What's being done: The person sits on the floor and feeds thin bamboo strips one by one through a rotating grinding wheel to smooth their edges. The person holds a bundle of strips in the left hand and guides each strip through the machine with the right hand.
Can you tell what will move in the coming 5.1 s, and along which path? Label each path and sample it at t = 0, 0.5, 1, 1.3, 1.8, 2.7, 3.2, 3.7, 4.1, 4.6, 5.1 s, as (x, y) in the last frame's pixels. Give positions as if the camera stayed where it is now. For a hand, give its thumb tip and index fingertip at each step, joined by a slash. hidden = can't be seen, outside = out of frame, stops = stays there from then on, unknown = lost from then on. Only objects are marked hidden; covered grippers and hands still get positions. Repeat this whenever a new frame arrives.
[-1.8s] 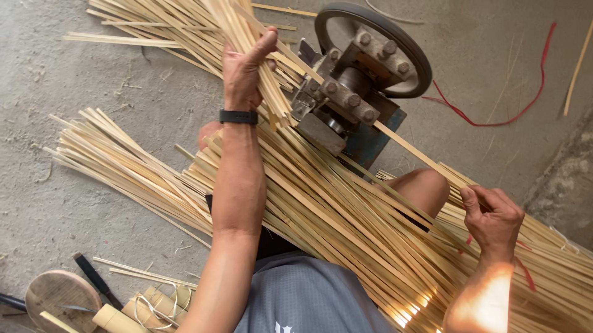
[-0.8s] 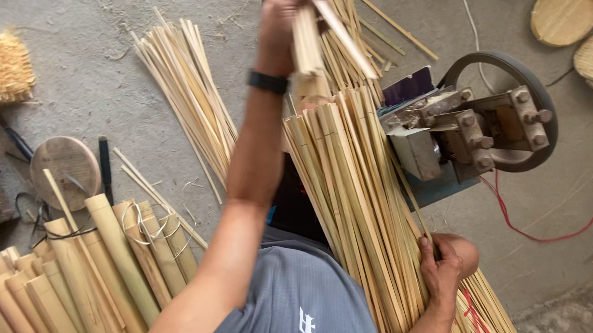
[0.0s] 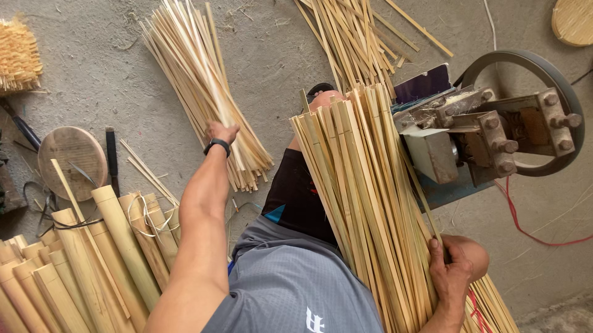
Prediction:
bundle of pale bamboo strips: (206, 88) (226, 89) (226, 89) (226, 89) hidden hidden hidden hidden hidden hidden hidden
thin bamboo strip: (433, 225) (451, 248) (485, 246) (475, 223) (437, 85) (424, 11) (424, 4) (422, 4) (423, 10) (437, 13) (435, 9)
thin bamboo strip: hidden hidden hidden hidden hidden hidden hidden (473, 287) (501, 268) (482, 176) outside
left hand: (237, 127)/(208, 121) (448, 173)/(463, 172) (462, 231)/(477, 227) (492, 136)/(510, 144) (442, 26)/(440, 18) (435, 17)/(444, 9) (436, 26)/(445, 18) (430, 12)/(439, 0) (429, 12)/(435, 13) (444, 15)/(442, 29) (435, 14)/(441, 28)
right hand: (434, 239)/(443, 238) (459, 262)/(459, 258) (513, 321)/(517, 325) (500, 274)/(502, 273) (512, 245)/(487, 244) (418, 219)/(409, 220) (413, 214)/(410, 219) (437, 234)/(444, 234) (512, 284)/(512, 287) (426, 220)/(430, 217) (503, 281)/(501, 282)

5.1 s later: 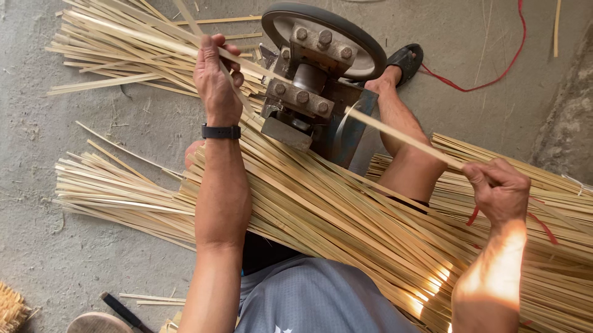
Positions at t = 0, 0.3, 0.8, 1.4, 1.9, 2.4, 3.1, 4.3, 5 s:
handful of thin bamboo strips: hidden (189, 53) (208, 47) (179, 53) (205, 50) (191, 48) (199, 51) stops
thin bamboo strip: (459, 165) (395, 138) (262, 72) hidden hidden hidden hidden hidden hidden
thin bamboo strip: hidden hidden (380, 184) (457, 158) (350, 106) (170, 52) hidden hidden hidden
thin bamboo strip: hidden hidden hidden hidden hidden (458, 172) (335, 107) hidden hidden
thin bamboo strip: hidden hidden hidden hidden hidden hidden hidden (410, 136) (190, 42)
left hand: (205, 42)/(224, 41) (172, 50)/(194, 39) (212, 38)/(221, 48) (162, 52)/(181, 42) (209, 36)/(220, 45) (180, 44)/(203, 40) (202, 33)/(211, 45) (206, 40)/(211, 40) (205, 37)/(212, 43)
right hand: (462, 167)/(463, 168) (410, 147)/(418, 136) (378, 184)/(377, 183) (492, 174)/(497, 175) (368, 177)/(372, 173) (483, 182)/(489, 181) (365, 184)/(365, 181) (432, 156)/(444, 150) (471, 176)/(476, 180)

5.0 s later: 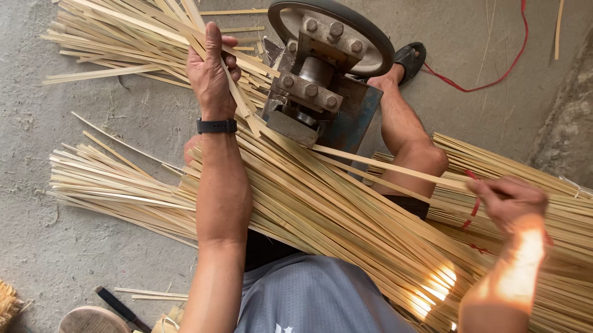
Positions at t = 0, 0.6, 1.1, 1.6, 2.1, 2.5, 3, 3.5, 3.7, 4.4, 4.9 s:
handful of thin bamboo strips: (204, 48) (199, 47) (210, 49) (192, 49) (205, 50) (216, 47) (217, 50) (212, 48) (208, 48) (201, 44) (216, 46)
large bundle of yellow-green bamboo strips: (329, 211) (329, 211) (329, 211) (329, 211) (329, 211) (329, 211) (339, 207) (345, 207) stops
thin bamboo strip: (449, 183) (403, 133) (256, 56) hidden hidden hidden hidden hidden hidden hidden hidden
thin bamboo strip: hidden hidden (420, 182) (463, 166) (458, 158) (352, 110) (196, 34) (199, 34) (194, 35) hidden hidden
thin bamboo strip: hidden hidden hidden hidden hidden hidden hidden (406, 174) (457, 178) (407, 125) (255, 52)
left hand: (210, 31)/(216, 38) (184, 34)/(200, 27) (212, 30)/(218, 28) (173, 36)/(188, 27) (212, 35)/(210, 27) (224, 30)/(225, 24) (222, 30)/(226, 27) (217, 28)/(220, 22) (212, 31)/(215, 23) (209, 35)/(208, 28) (221, 30)/(227, 28)
right hand: (472, 178)/(477, 183) (434, 156)/(446, 150) (423, 190)/(423, 183) (485, 180)/(490, 180) (486, 174)/(492, 175) (385, 181)/(386, 171) (361, 214)/(377, 191) (401, 183)/(407, 176) (467, 185)/(474, 179) (421, 148)/(433, 143) (383, 158)/(385, 161)

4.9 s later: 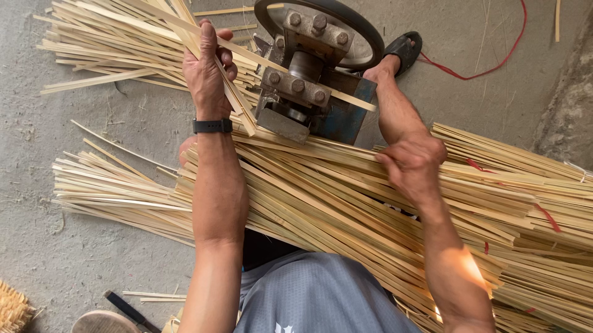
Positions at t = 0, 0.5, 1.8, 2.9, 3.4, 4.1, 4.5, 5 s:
handful of thin bamboo strips: (201, 46) (184, 44) (177, 54) (181, 48) (188, 55) (216, 49) (189, 56) (208, 53)
thin bamboo strip: (241, 51) (180, 35) hidden hidden hidden hidden hidden hidden
thin bamboo strip: hidden hidden (428, 136) (183, 39) hidden hidden hidden hidden
thin bamboo strip: hidden hidden hidden (453, 159) (394, 106) (222, 31) hidden hidden
thin bamboo strip: hidden hidden hidden hidden hidden hidden (462, 171) (473, 138)
left hand: (204, 30)/(212, 28) (178, 34)/(192, 25) (162, 39)/(174, 40) (175, 38)/(188, 30) (189, 41)/(193, 35) (222, 29)/(219, 17) (183, 37)/(190, 31) (223, 41)/(217, 27)
right hand: (378, 150)/(380, 153) (496, 166)/(505, 165) (452, 143)/(460, 147) (482, 170)/(488, 162) (439, 134)/(446, 119) (376, 159)/(380, 156) (504, 169)/(505, 178) (526, 164)/(531, 182)

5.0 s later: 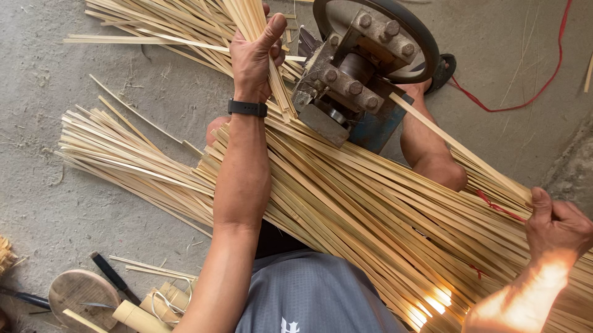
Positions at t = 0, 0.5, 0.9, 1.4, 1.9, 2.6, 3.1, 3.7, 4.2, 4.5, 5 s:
handful of thin bamboo strips: (255, 32) (259, 32) (261, 26) (258, 25) (235, 25) (257, 28) (238, 22) (240, 27) (241, 25) (227, 29) (243, 28)
thin bamboo strip: (486, 169) (472, 173) (381, 110) (261, 14) hidden hidden hidden hidden hidden hidden hidden
thin bamboo strip: hidden hidden hidden (412, 187) (478, 186) (376, 108) (249, 24) hidden hidden hidden hidden
thin bamboo strip: hidden hidden hidden hidden hidden (405, 177) (479, 168) (384, 105) (252, 19) hidden hidden
thin bamboo strip: hidden hidden hidden hidden hidden hidden hidden hidden (465, 194) (481, 179) (386, 113)
left hand: (276, 24)/(268, 9) (283, 28)/(269, 7) (278, 17)/(276, 6) (274, 13)/(274, 6) (232, 6)/(240, 13) (272, 13)/(271, 3) (243, 7)/(248, 11) (257, 16)/outside (248, 8)/(251, 11) (225, 6)/(234, 13) (263, 16)/(249, 9)
right hand: (534, 204)/(533, 223) (507, 195)/(510, 219) (427, 163)/(437, 164) (408, 192)/(421, 185) (514, 205)/(516, 207) (394, 182)/(402, 174) (485, 179)/(494, 175) (392, 175)/(401, 162) (476, 197)/(480, 194) (497, 188)/(502, 189) (430, 169)/(444, 160)

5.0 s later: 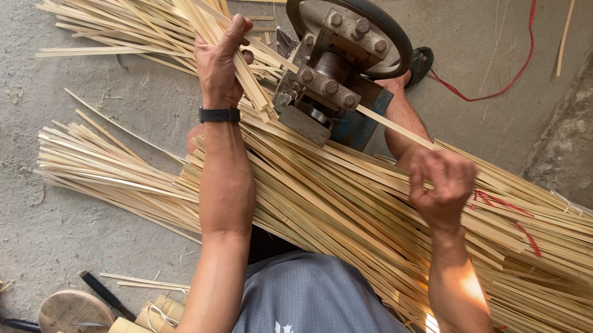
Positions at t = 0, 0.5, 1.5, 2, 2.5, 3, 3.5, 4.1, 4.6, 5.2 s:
handful of thin bamboo strips: (218, 35) (219, 34) (227, 36) (223, 36) (209, 36) (220, 36) (221, 35) (202, 39) (223, 38) (217, 38)
thin bamboo strip: (366, 111) (231, 25) hidden hidden hidden hidden hidden hidden hidden hidden
thin bamboo strip: hidden (413, 176) (364, 110) (234, 29) hidden hidden hidden hidden hidden hidden
thin bamboo strip: hidden hidden hidden (407, 180) (468, 172) (368, 112) (232, 25) hidden hidden hidden
thin bamboo strip: hidden hidden hidden hidden hidden hidden (388, 171) (444, 157) (370, 112) (231, 30)
left hand: (236, 23)/(222, 16) (231, 18)/(228, 17) (245, 22)/(239, 18) (236, 20)/(231, 17) (205, 14)/(213, 23) (237, 26)/(223, 19) (238, 22)/(228, 18) (207, 22)/(204, 18) (239, 26)/(227, 19) (227, 20)/(223, 20)
right hand: (413, 162)/(426, 153) (415, 178)/(418, 175) (382, 169)/(388, 162) (403, 182)/(407, 176) (489, 186)/(490, 193) (429, 148)/(438, 147) (380, 171)/(384, 168) (455, 159)/(459, 162) (417, 147)/(431, 141) (453, 182)/(455, 175)

